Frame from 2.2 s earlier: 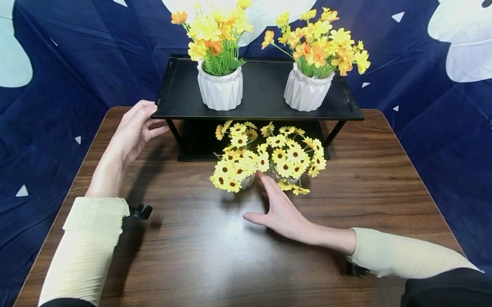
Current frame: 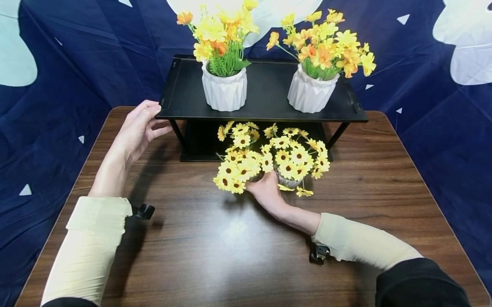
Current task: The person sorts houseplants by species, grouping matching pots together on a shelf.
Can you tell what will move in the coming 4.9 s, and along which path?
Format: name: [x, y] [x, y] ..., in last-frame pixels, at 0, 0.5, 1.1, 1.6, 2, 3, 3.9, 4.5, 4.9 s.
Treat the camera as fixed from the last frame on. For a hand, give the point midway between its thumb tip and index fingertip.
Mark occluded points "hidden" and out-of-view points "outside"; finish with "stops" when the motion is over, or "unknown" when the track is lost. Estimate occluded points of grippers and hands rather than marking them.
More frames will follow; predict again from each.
white pot of yellow daisies: [244, 166] [237, 159] [231, 149] [225, 140] [224, 137] stops
right hand: [243, 185] [234, 179] [225, 156] [220, 144] [218, 135] [217, 137] [219, 133] [221, 141] [222, 151]

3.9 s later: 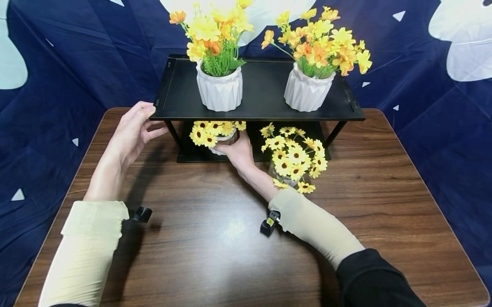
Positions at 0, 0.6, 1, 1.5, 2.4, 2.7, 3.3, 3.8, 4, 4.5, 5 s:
right hand: [216, 134] [218, 142] [219, 151] [224, 167] [240, 206] [257, 213] [286, 205] [302, 190] [304, 184] [301, 169] [293, 167]

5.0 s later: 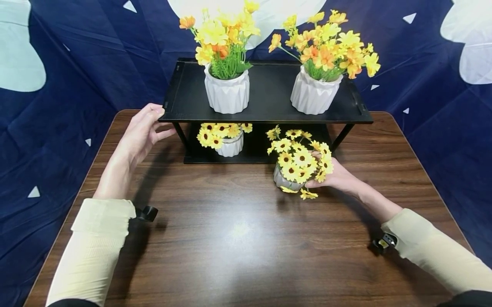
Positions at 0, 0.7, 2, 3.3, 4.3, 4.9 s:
white pot of yellow daisies: [295, 166] [295, 166] [298, 149] [297, 136] stops
right hand: [299, 169] [293, 170] [295, 151] [296, 131] [299, 135] [299, 135]

